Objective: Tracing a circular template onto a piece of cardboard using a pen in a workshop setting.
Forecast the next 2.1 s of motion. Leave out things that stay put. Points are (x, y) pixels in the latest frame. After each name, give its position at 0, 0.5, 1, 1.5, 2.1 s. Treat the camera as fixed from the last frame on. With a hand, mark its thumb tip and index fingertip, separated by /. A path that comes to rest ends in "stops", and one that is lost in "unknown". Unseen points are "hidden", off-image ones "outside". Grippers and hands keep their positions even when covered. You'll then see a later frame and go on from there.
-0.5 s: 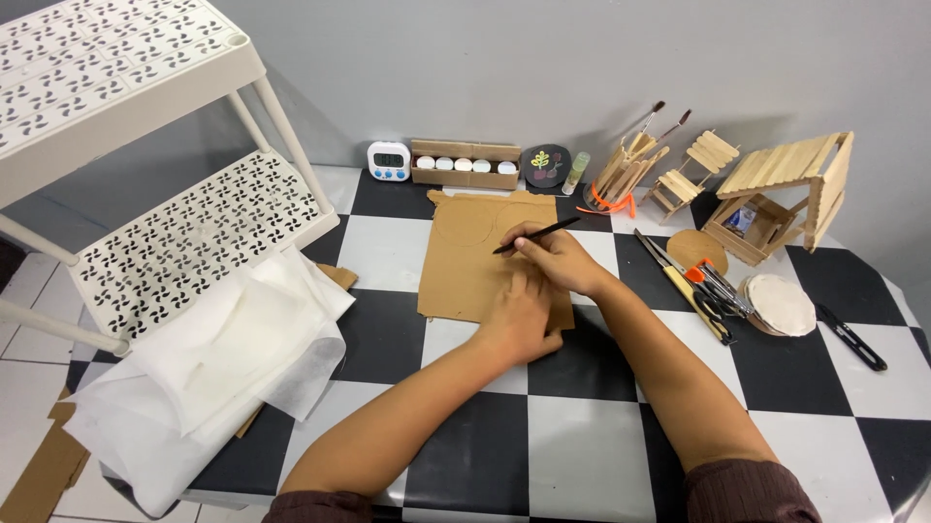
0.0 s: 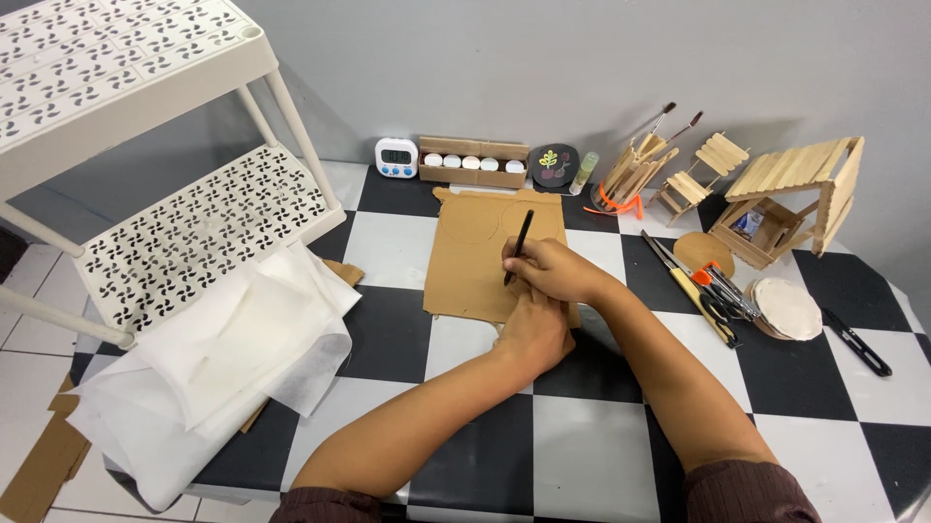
black pen: (518, 247) (515, 251) (518, 245) (531, 233) (550, 224)
left hand: (561, 326)/(545, 320) (564, 322)/(545, 316) (568, 323)/(545, 312) (565, 327)/(549, 293) (552, 306)/(546, 295)
right hand: (506, 262)/(496, 259) (505, 267)/(498, 265) (507, 259)/(497, 255) (515, 245)/(512, 251) (539, 231)/(534, 243)

